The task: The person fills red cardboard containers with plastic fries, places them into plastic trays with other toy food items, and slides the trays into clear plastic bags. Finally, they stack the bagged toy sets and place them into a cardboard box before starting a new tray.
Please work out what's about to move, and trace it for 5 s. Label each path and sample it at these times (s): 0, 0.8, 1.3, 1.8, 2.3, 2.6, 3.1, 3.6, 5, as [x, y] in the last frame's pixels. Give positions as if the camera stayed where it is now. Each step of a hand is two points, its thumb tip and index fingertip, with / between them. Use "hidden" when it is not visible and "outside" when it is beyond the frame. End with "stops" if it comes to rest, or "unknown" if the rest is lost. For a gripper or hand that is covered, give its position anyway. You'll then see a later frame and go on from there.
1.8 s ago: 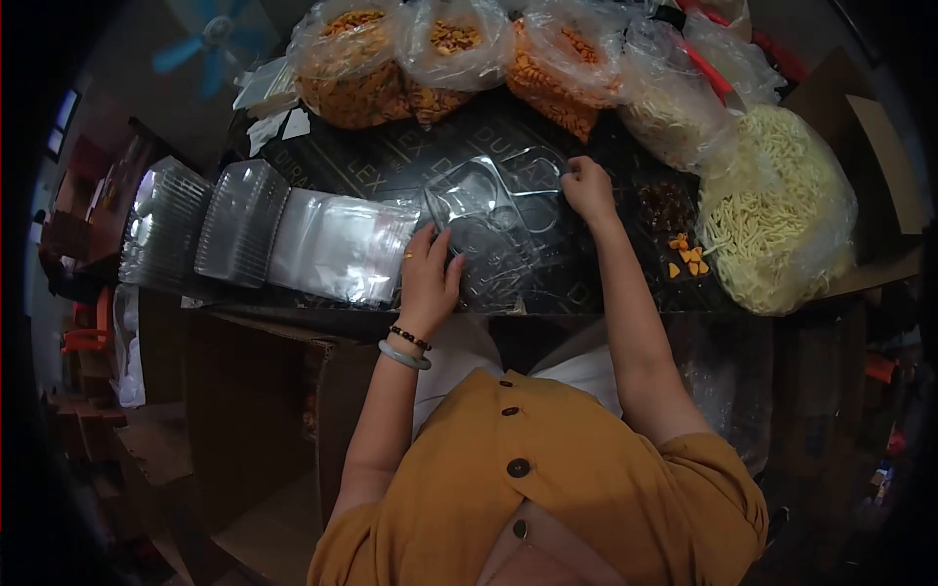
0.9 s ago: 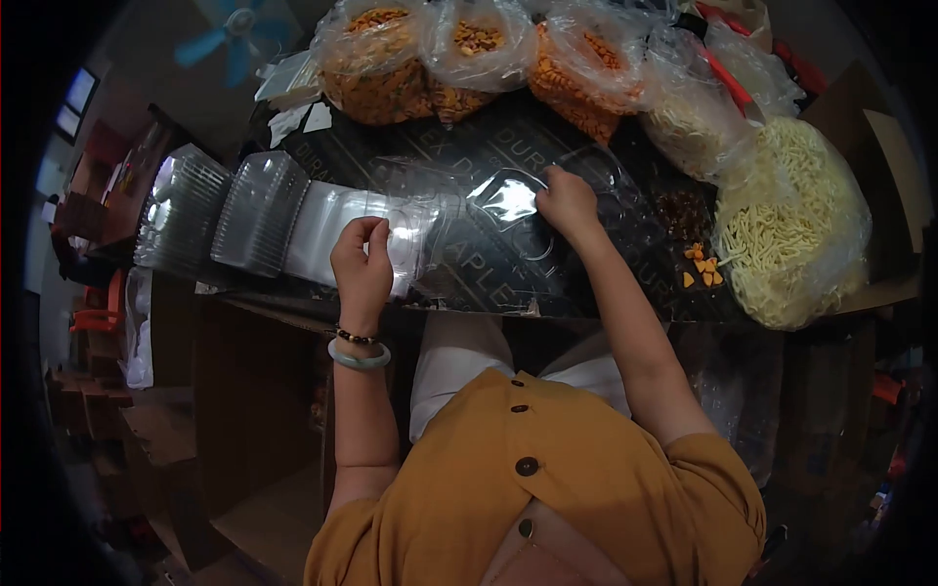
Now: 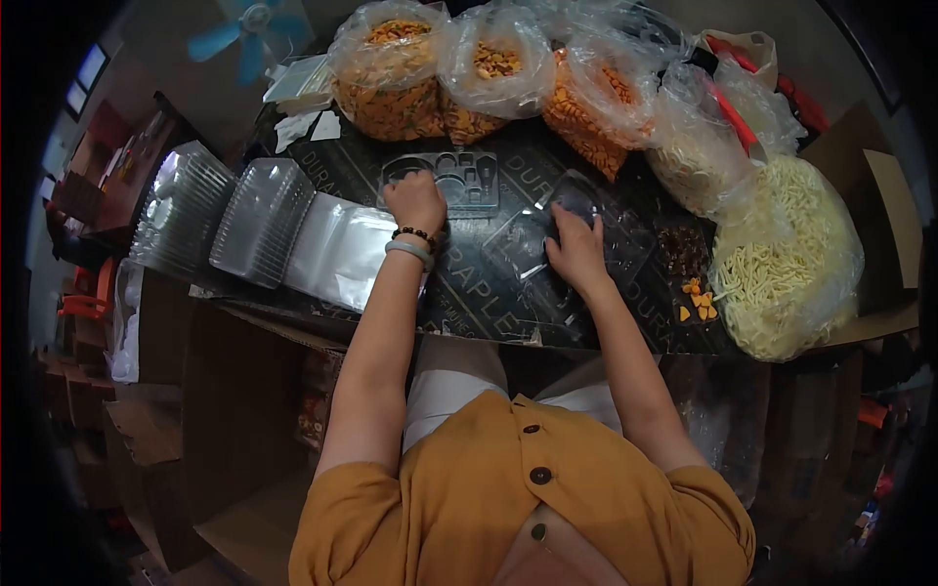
clear plastic compartment tray: [545, 271] [573, 259] stops
clear plastic compartment tray: hidden hidden hidden [179, 182] [158, 141] [439, 259] [458, 234] stops
left hand: [432, 186]/[427, 186] [167, 212]/[160, 221] [168, 209]/[163, 224] [163, 228]/[156, 208] [172, 187]/[145, 164] [438, 282]/[419, 262] [509, 286]/[508, 262] [556, 298]/[565, 283] [748, 417]/[785, 399]
right hand: [551, 243]/[557, 209] [576, 262]/[575, 238] [583, 286]/[582, 263] [573, 297]/[571, 275] [595, 295]/[593, 277] [586, 294]/[585, 276] [729, 322]/[767, 297] [827, 419]/[846, 419] [774, 455]/[810, 437]

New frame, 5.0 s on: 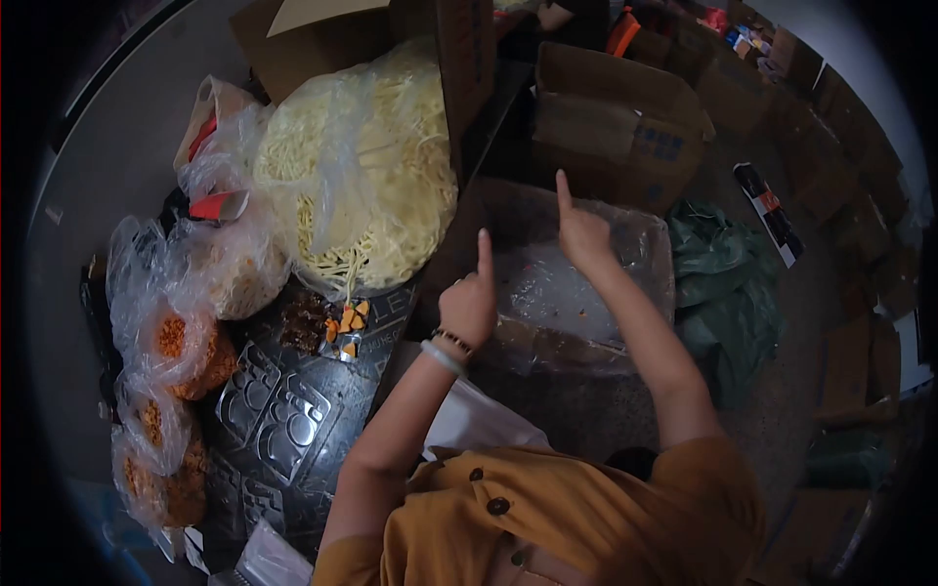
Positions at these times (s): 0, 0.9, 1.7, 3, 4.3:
small brown toy piece: hidden hidden hidden [307, 368] [297, 407]
left hand: [488, 287]/[475, 234] [533, 315]/[551, 276] [254, 508]/[230, 507] [311, 435]/[297, 421] [310, 430]/[298, 408]
right hand: [573, 232]/[567, 173] [552, 301]/[554, 276] [272, 445]/[244, 432] [308, 369]/[304, 362] [310, 413]/[302, 409]

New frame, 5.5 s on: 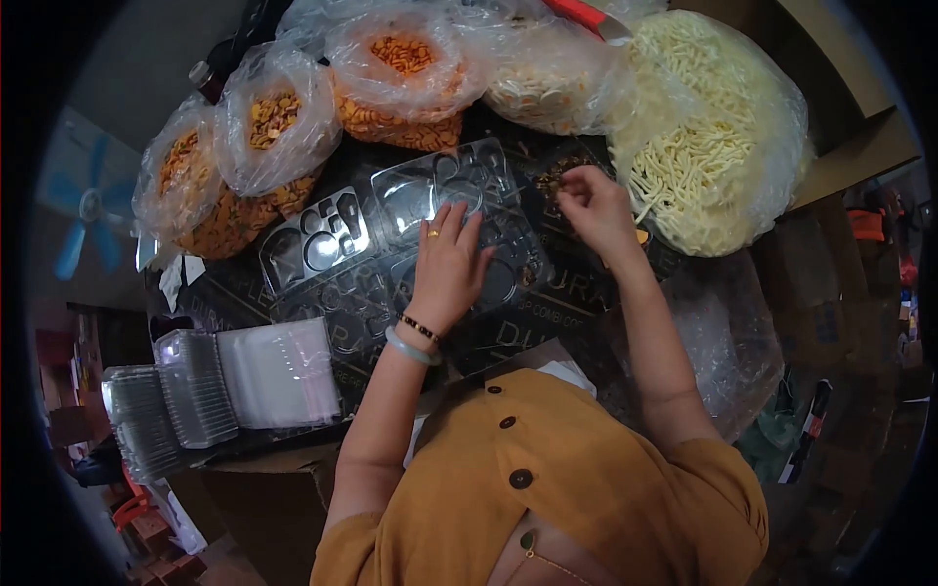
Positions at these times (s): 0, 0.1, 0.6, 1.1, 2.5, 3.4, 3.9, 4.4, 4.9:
small brown toy piece: [558, 186] [509, 190] [489, 202] stops
left hand: [487, 254]/[479, 216] [480, 237]/[472, 205] [481, 229]/[483, 207] [478, 212]/[474, 211] [403, 336]/[402, 330] [494, 334]/[491, 308] [547, 325]/[550, 297] [576, 299]/[577, 255] [534, 344]/[543, 291]
right hand: [563, 196]/[565, 182] [514, 195]/[519, 183] [498, 200]/[501, 196] [500, 205]/[503, 203] [597, 195]/[605, 178] [621, 206]/[623, 203] [634, 200]/[634, 192] [695, 262]/[699, 250] [616, 199]/[611, 186]

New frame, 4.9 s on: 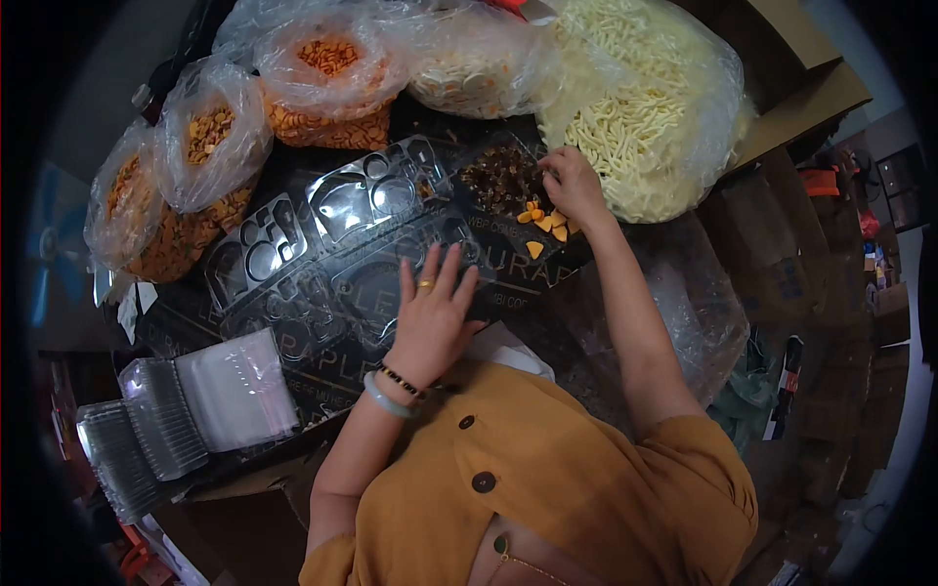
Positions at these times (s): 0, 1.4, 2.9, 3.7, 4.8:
small brown toy piece: [541, 168] [321, 310] [332, 322] stops
left hand: [478, 328]/[479, 272] [330, 352]/[314, 331] [347, 336]/[322, 297] [309, 297]/[284, 277] [309, 275]/[293, 253]
right hand: [549, 175]/[543, 163] [328, 304]/[323, 291] [540, 181]/[540, 173] [380, 202]/[381, 187] [642, 277]/[651, 271]

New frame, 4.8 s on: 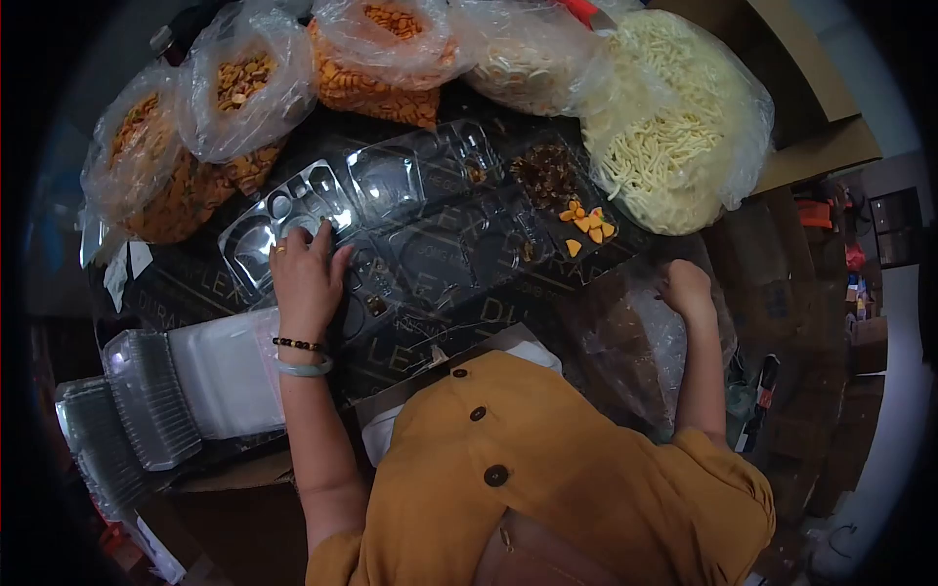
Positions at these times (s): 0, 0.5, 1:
small brown toy piece: hidden [575, 178] [402, 197]
right hand: [662, 284]/[670, 280] [581, 182]/[582, 174] [413, 196]/[411, 188]

